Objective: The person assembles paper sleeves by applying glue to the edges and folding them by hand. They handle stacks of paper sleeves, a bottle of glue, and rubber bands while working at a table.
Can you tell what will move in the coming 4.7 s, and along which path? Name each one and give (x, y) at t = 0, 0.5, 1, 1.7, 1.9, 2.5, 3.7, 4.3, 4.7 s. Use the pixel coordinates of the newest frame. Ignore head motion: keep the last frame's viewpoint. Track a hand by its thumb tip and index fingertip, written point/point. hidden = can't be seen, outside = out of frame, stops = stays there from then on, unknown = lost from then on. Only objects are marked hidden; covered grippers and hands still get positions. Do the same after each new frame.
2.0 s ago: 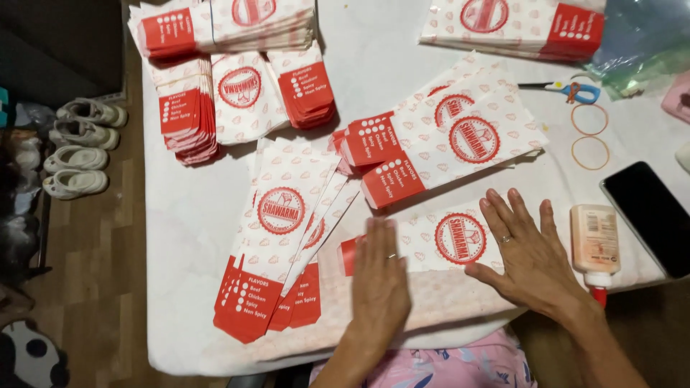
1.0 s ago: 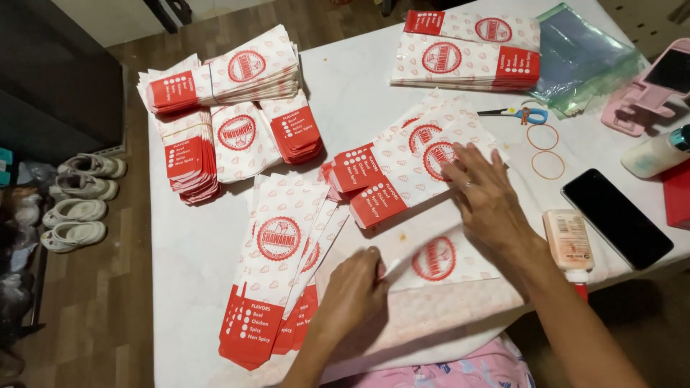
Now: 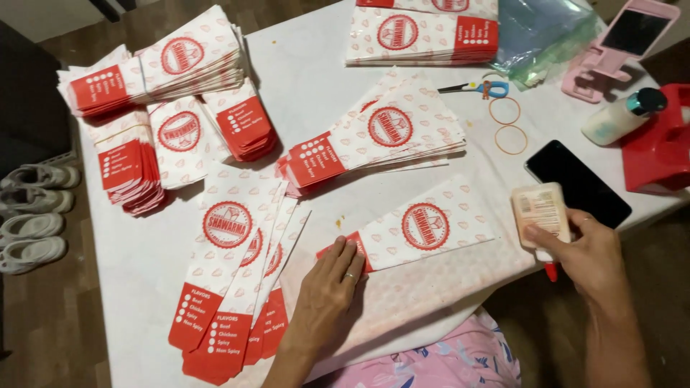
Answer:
glue bottle with red nozzle: (541, 221) (573, 239) (501, 248) (567, 232) (545, 234) (404, 267) (528, 208) stops
red and white shawarma paper sleeve: (405, 234) (407, 234) (406, 232) (410, 230) (409, 229) (394, 218) (405, 232) stops
left hand: (366, 276)/(361, 255) (359, 276)/(358, 258) (348, 257)/(349, 251) (346, 251)/(345, 250) (345, 251)/(344, 249) (335, 241)/(336, 246) (361, 276)/(363, 264) (371, 275)/(375, 261) (399, 271)/(391, 274)
right hand: (538, 233)/(554, 214) (565, 252)/(589, 240) (487, 263)/(505, 249) (560, 240)/(580, 230) (536, 243)/(557, 229) (399, 281)/(412, 267) (470, 254)/(463, 244) (470, 253)/(460, 240) (430, 255)/(442, 250)

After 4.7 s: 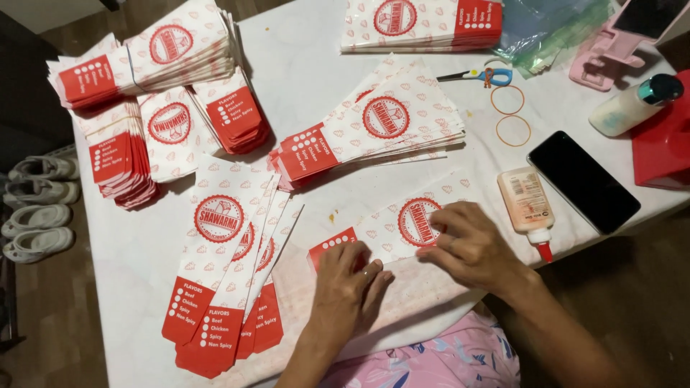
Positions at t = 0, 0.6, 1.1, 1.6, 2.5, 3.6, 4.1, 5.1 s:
glue bottle with red nozzle: (526, 205) (526, 205) (526, 205) (526, 205) (526, 205) (487, 233) (551, 224) (347, 260)
red and white shawarma paper sleeve: (400, 230) (403, 229) (403, 228) (402, 232) (219, 250) (216, 255) stops
red and white shawarma paper sleeve: (369, 125) (369, 125) (369, 125) (369, 125) (390, 223) (390, 222) (391, 220) (384, 213)
left hand: (389, 270)/(382, 273) (332, 274)/(319, 247) (403, 254)/(375, 215) (423, 283)/(386, 224) (220, 271)/(190, 250) (342, 240)/(343, 238) (337, 232)/(338, 235) (330, 230)/(331, 238)
right hand: (424, 252)/(437, 247) (428, 251)/(446, 179) (425, 242)/(464, 172) (426, 208)/(467, 157) (417, 252)/(417, 234) (469, 243)/(494, 228) (533, 234)/(551, 222) (339, 279)/(351, 260)

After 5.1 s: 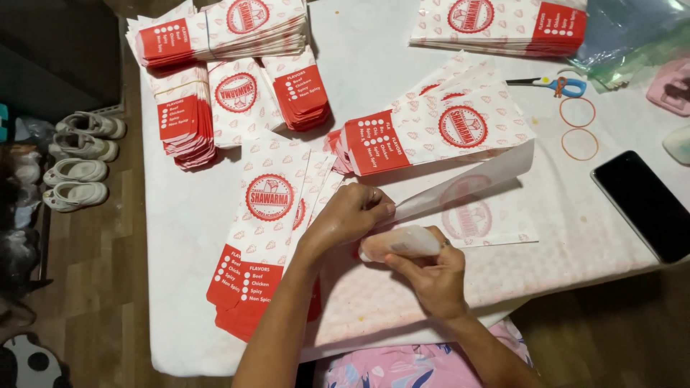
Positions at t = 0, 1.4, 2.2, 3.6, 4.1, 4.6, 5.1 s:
glue bottle with red nozzle: (401, 244) (588, 218) (588, 218) (588, 218) (588, 218) (588, 218) (611, 223)
red and white shawarma paper sleeve: (444, 203) (449, 211) (449, 210) (442, 218) (445, 280) (268, 216) (272, 213)
red and white shawarma paper sleeve: (440, 131) (440, 131) (440, 131) (440, 131) (441, 127) (451, 218) (457, 218)
left hand: (388, 211)/(386, 219) (412, 251)/(414, 232) (417, 230)/(409, 201) (444, 294)/(413, 236) (381, 309)/(384, 312) (255, 238)/(243, 233) (425, 257)/(425, 236)
right hand: (391, 260)/(405, 244) (515, 244)/(505, 229) (466, 235)/(475, 178) (493, 275)/(517, 212) (470, 159)/(463, 132) (474, 253)/(474, 223) (612, 241)/(627, 225)

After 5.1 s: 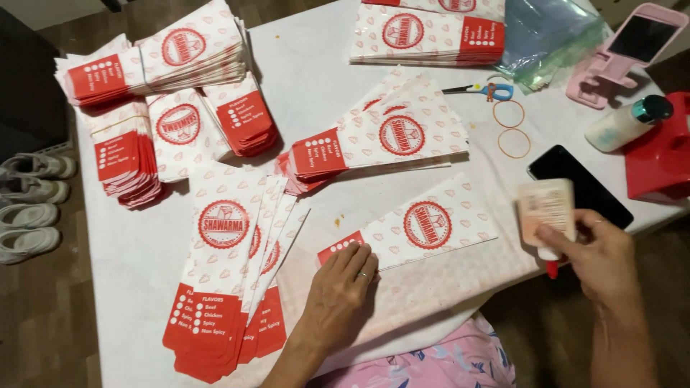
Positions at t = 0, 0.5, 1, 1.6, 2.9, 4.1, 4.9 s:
glue bottle with red nozzle: (547, 218) (573, 237) (545, 232) (527, 238) (517, 197) (529, 212) (529, 212)
left hand: (377, 276)/(375, 255) (370, 260)/(370, 257) (366, 245)/(362, 248) (361, 238)/(356, 245) (363, 277)/(360, 263) (366, 272)/(363, 253) (363, 278)/(363, 257)
right hand: (549, 234)/(561, 218) (564, 247)/(585, 236) (534, 237)/(551, 226) (520, 245)/(538, 231) (505, 229)/(502, 214) (467, 258)/(462, 247) (403, 257)/(397, 246)

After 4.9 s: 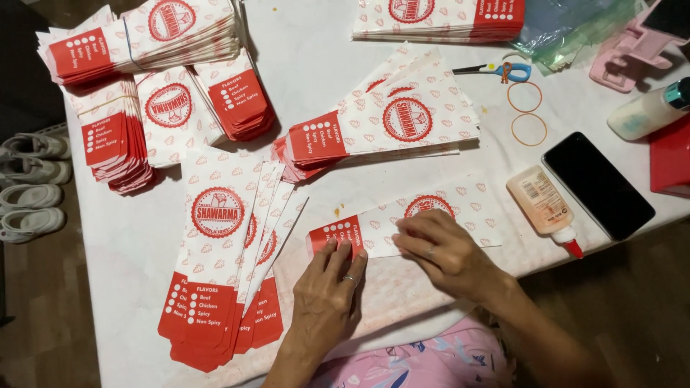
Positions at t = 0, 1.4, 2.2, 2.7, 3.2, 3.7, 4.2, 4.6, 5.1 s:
glue bottle with red nozzle: (542, 204) (542, 204) (542, 204) (542, 204) (538, 204) (626, 215) (542, 237) (519, 231) (568, 225)
red and white shawarma paper sleeve: (405, 225) (403, 225) (394, 222) (204, 248) (214, 249) stops
red and white shawarma paper sleeve: (384, 125) (384, 125) (384, 125) (388, 178) (402, 228) (404, 225) (406, 219) stops
left hand: (361, 272)/(361, 250) (362, 253)/(349, 223) (338, 252)/(329, 241) (247, 288)/(210, 270) (367, 270)/(367, 249) (374, 264)/(371, 242) (369, 245)/(363, 240) (362, 229)/(353, 232) (360, 225)/(349, 229)
right hand: (404, 251)/(398, 240) (417, 262)/(446, 178) (464, 210)/(468, 175) (410, 204)/(395, 180) (547, 235)/(571, 199) (607, 230)/(623, 215) (530, 248)/(562, 234) (508, 238)/(534, 225) (561, 234)/(586, 220)

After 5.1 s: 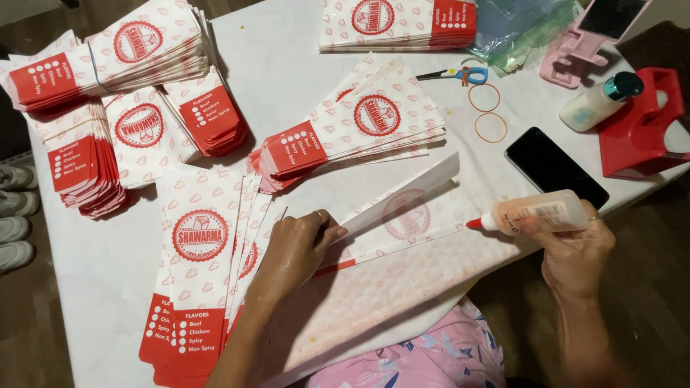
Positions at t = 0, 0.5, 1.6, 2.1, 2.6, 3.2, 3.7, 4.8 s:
glue bottle with red nozzle: (535, 214) (404, 247) (507, 196) stops
red and white shawarma paper sleeve: (386, 216) (372, 211) (379, 226) (382, 224) (382, 224) (380, 227) (381, 228) (383, 236)
left hand: (342, 230)/(332, 236) (331, 227)/(328, 236) (342, 272)/(341, 257) (343, 274)/(341, 259) (351, 271)/(348, 255) (362, 247)/(355, 231) (365, 248)/(346, 215) (402, 320)/(345, 257)
right hand: (530, 223)/(550, 208) (396, 261)/(413, 245) (456, 240)/(448, 229) (451, 242)/(441, 233) (445, 241)/(437, 230) (401, 242)/(399, 197) (413, 247)/(411, 180) (419, 192)/(453, 145)

